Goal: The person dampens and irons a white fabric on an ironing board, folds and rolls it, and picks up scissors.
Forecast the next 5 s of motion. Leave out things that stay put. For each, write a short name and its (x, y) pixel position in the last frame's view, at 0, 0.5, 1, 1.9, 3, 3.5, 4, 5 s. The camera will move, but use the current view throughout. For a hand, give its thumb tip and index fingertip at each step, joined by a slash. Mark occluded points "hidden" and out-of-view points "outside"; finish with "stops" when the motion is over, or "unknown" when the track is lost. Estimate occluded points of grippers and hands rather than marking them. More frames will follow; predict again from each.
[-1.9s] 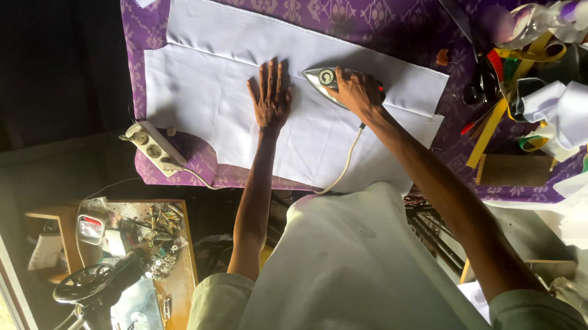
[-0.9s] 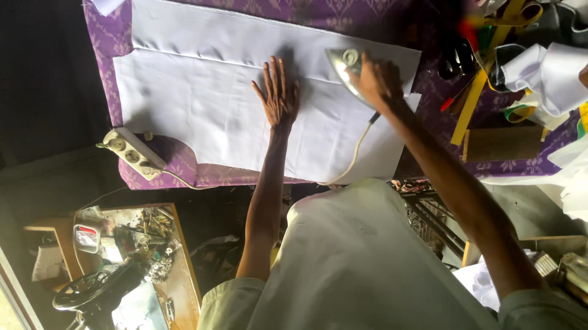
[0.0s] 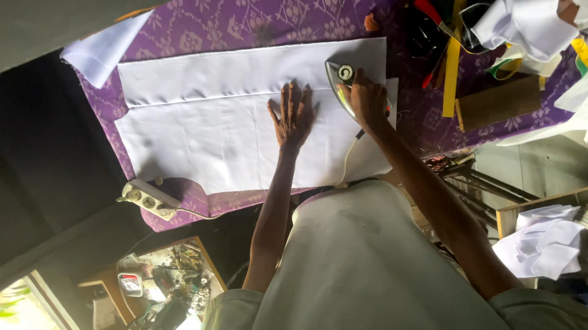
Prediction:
silver electric iron: (352, 90) (380, 86) (388, 116) (400, 97) (345, 87) (343, 88) stops
left hand: (314, 110)/(307, 87) (343, 97)/(338, 73) (366, 93)/(369, 64) (369, 95)/(373, 63) (321, 121)/(306, 101) stops
right hand: (339, 89)/(360, 73) (368, 81)/(394, 73) (381, 105)/(399, 106) (393, 86)/(411, 89) (331, 100)/(341, 69) stops

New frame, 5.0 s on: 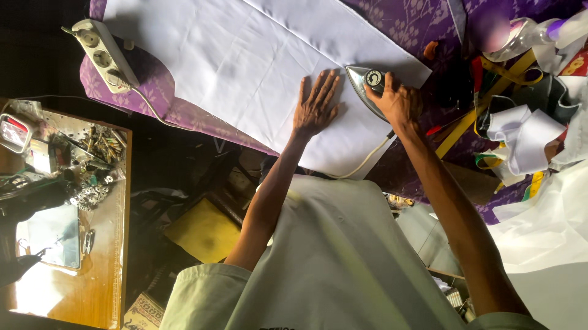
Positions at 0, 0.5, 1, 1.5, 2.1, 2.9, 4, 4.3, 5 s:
silver electric iron: (379, 90) (378, 90) (380, 88) (411, 61) (338, 79) (343, 68) (343, 81) (350, 61) (371, 33)
right hand: (364, 89)/(389, 72) (365, 89)/(390, 72) (368, 85)/(395, 69) (399, 52)/(429, 42) (328, 78)/(347, 56) (333, 64)/(355, 49) (335, 75)/(356, 66) (341, 56)/(365, 41) (361, 22)/(391, 10)

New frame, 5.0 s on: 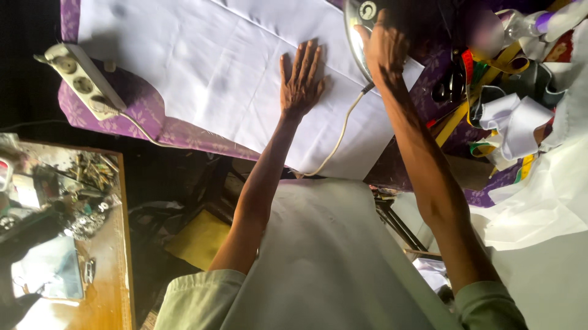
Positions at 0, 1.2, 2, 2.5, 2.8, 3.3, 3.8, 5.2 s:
silver electric iron: (367, 37) (390, 99) (426, 93) (365, 97) (301, 65) (292, 49) (286, 48) (237, 9)
left hand: (324, 80)/(320, 49) (354, 101)/(365, 75) (385, 109)/(396, 86) (301, 78)/(294, 50) (263, 77)/(244, 53) (249, 58)/(233, 34) outside outside
right hand: (356, 27)/(385, 12) (382, 92)/(407, 88) (424, 81)/(442, 91) (352, 93)/(373, 80) (285, 73)/(297, 42) (278, 44)/(297, 20) (274, 47)/(292, 23) (223, 7)/outside

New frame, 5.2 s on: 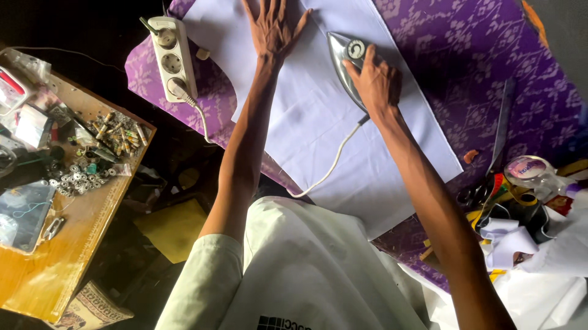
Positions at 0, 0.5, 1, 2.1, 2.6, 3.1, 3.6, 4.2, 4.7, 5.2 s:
silver electric iron: (356, 69) (390, 110) (438, 112) (302, 2) (299, 5) outside (306, 6) (324, 15) (351, 15) (304, 0)
right hand: (345, 61)/(373, 46) (380, 104)/(410, 96) (428, 103)/(462, 98) outside outside outside outside outside outside outside

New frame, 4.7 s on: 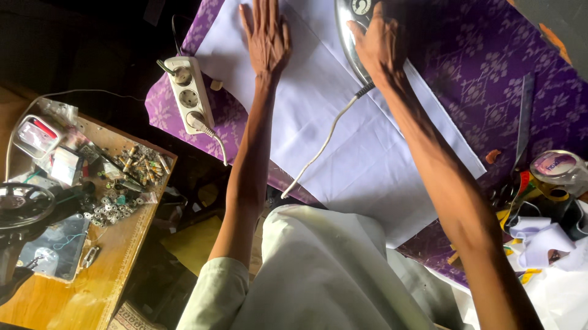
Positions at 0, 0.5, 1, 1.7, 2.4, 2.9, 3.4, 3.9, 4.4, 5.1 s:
silver electric iron: (360, 37) (313, 28) (307, 28) (350, 66) (356, 81) (361, 70) (395, 53) (364, 95) (319, 39) (310, 36)
left hand: (285, 20)/outside (271, 20)/outside (278, 21)/outside (301, 23)/outside (319, 55)/(319, 24) (314, 57)/(319, 29) (332, 78)/(335, 49) (322, 73)/(318, 41) (295, 59)/(283, 33) (290, 58)/(276, 29)
right hand: (346, 21)/outside (293, 12)/(313, 1) (292, 15)/(312, 2) (337, 59)/(365, 38) (344, 76)/(370, 59) (348, 62)/(377, 43) (380, 35)/(401, 35) (349, 92)/(375, 73) (301, 29)/(319, 23) (291, 14)/(308, 8)

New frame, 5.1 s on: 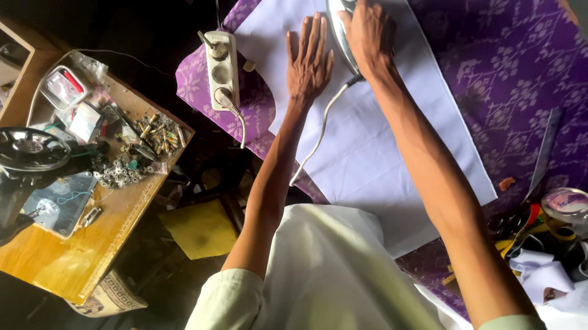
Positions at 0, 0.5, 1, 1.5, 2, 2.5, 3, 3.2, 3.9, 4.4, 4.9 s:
silver electric iron: (353, 32) (353, 30) (369, 54) (407, 88) (422, 95) (417, 107) (425, 156) (439, 146) (447, 180) (457, 177) (470, 202)
left hand: (331, 50)/(323, 19) (325, 50)/(317, 19) (327, 42)/(331, 6) (363, 32)/(346, 2) (368, 55)/(364, 23) (374, 67)/(376, 33) (401, 116)/(409, 90) (403, 120)/(411, 94) (414, 147)/(429, 126) (415, 154)/(433, 134) (424, 159)/(441, 139)
right hand: (338, 8)/(356, 4) (338, 7)/(360, 7) (357, 39)/(391, 23) (397, 76)/(432, 67) (415, 85)/(446, 79) (412, 97)/(444, 91) (418, 145)/(444, 141) (432, 139)/(459, 135) (436, 174)/(460, 168) (441, 169)/(467, 164) (454, 200)/(475, 188)

